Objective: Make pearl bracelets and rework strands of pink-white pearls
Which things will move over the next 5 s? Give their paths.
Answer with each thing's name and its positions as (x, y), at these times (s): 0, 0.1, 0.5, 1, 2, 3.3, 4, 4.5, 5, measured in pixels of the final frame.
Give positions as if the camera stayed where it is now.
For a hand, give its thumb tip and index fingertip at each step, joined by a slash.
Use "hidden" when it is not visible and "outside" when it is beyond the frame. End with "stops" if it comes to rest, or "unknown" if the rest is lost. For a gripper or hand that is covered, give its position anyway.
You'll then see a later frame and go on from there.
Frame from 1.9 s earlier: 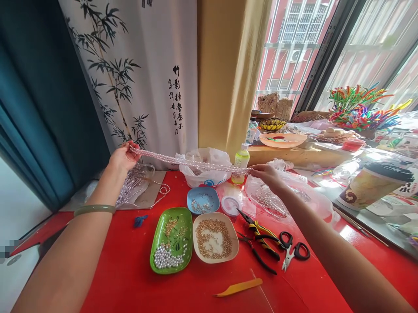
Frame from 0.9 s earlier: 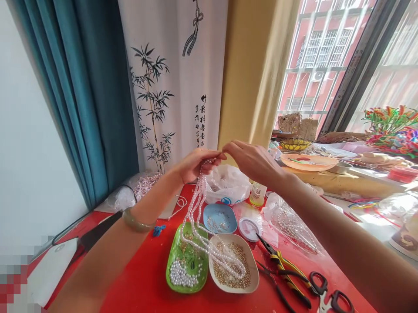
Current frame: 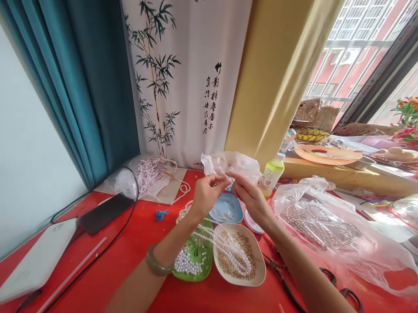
long looped pink-white pearl strand: (212, 237) (212, 236) (212, 238) (214, 236) (217, 238) (220, 237) stops
left hand: (231, 181)/(228, 181) (233, 185)/(228, 181) (223, 183)/(223, 183) (229, 181)/(226, 180) (234, 188)/(231, 188) (237, 191)/(235, 192) (235, 195)/(237, 196) (231, 195)/(231, 197) (233, 196)/(233, 198)
right hand: (235, 184)/(227, 175) (231, 187)/(226, 177) (225, 190)/(223, 183) (233, 189)/(231, 187) (236, 199)/(236, 195) (240, 194)/(239, 192) (238, 196)/(235, 196) (236, 200)/(234, 204) (241, 206)/(240, 207)

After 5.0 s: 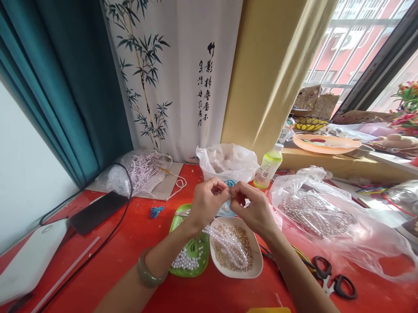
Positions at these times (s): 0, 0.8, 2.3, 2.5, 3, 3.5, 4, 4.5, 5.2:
yellow-and-black handled pliers: (302, 256) (302, 256) (302, 256) (302, 256) (302, 256) (302, 256) (302, 256) (305, 248) (288, 248)
left hand: (228, 190)/(229, 192) (220, 184)/(219, 186) (237, 195)/(231, 203) (233, 201)/(228, 206) (234, 203)/(229, 216) (236, 209)/(233, 215) (231, 204)/(233, 205) (233, 207)/(230, 205) (233, 210)/(233, 208)
right hand: (237, 201)/(236, 201) (243, 180)/(236, 188) (258, 160)/(258, 161) (260, 158)/(264, 159) (265, 162)/(270, 163) (291, 190)/(281, 189) (276, 268)/(286, 251) (288, 249)/(294, 257) (283, 250)/(295, 258)

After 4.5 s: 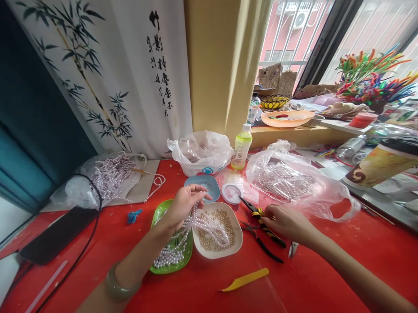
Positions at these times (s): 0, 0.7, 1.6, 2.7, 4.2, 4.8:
yellow-and-black handled pliers: (260, 216) (259, 213) (234, 211) (229, 209) (262, 206) (264, 208)
left hand: (207, 192)/(205, 190) (206, 194)/(207, 193) (207, 194)/(206, 196) (211, 203)/(212, 203) (215, 205)/(214, 205) (212, 200)/(213, 201)
right hand: (263, 217)/(269, 222) (259, 219)/(269, 223) (243, 228)/(229, 217) (232, 225)/(223, 211) (261, 210)/(263, 206) (261, 251)/(256, 235)

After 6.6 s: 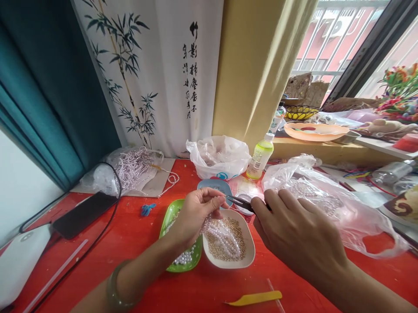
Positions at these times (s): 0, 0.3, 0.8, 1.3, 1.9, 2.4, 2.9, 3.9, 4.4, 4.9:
long looped pink-white pearl strand: (216, 230) (218, 229) (219, 230) (217, 232) (216, 232) (211, 228) (210, 232) (187, 192) (214, 148) (254, 171)
black-handled pliers: (251, 206) (249, 202) (249, 202) (250, 211) (244, 212) (271, 231) (280, 251) stops
left hand: (225, 196)/(221, 198) (227, 197)/(223, 198) (226, 197)/(221, 199) (226, 198)/(221, 198) (227, 199)/(220, 198) (222, 193)/(221, 192) (226, 167)/(224, 168) (190, 118)/(194, 122) (141, 106)/(144, 112) (171, 168)/(169, 178)
right hand: (267, 206)/(266, 217) (265, 202)/(261, 212) (269, 203)/(261, 214) (254, 216)/(250, 213) (248, 217)/(246, 221) (273, 233)/(273, 232) (207, 199)/(202, 202) (246, 145)/(252, 149) (302, 123)/(304, 132) (347, 112)/(373, 123)

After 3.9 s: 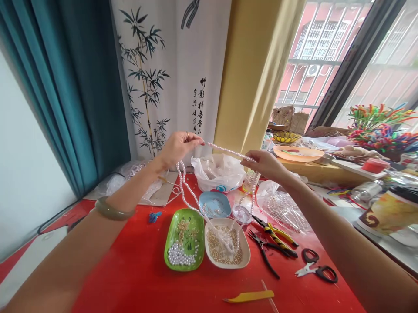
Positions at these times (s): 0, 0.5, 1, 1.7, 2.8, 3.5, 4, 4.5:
long looped pink-white pearl strand: (196, 196) (217, 164) (246, 181) (255, 186) (267, 174) outside outside hidden
left hand: (203, 143)/(204, 145) (169, 133)/(170, 137) (190, 175)/(188, 183) (194, 181)/(193, 190) (235, 118)/(225, 128) (341, 226)/(323, 233) (245, 209)/(241, 215) (194, 197)/(193, 205)
right hand: (240, 162)/(245, 165) (278, 149)/(281, 155) (307, 143)/(321, 152) (316, 145)/(328, 150) (370, 166)/(380, 178) outside unknown

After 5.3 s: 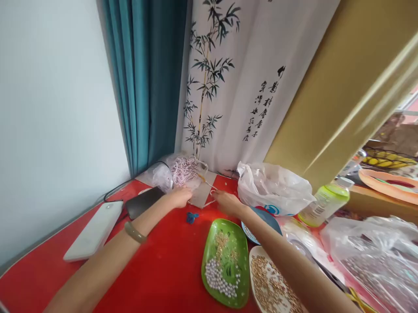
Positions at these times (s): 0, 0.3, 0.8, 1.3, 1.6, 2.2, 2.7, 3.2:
tangled bundle of pink pearl strands: (184, 170) (184, 170) (187, 169) (182, 164) (191, 154) (217, 167) (209, 172) (206, 170)
right hand: (221, 202)/(213, 199) (223, 191)/(222, 193) (192, 170)/(195, 169) (196, 131)/(198, 134) (210, 108)/(220, 116) (248, 127)/(251, 132) (215, 134)/(217, 141) (221, 130)/(221, 111)

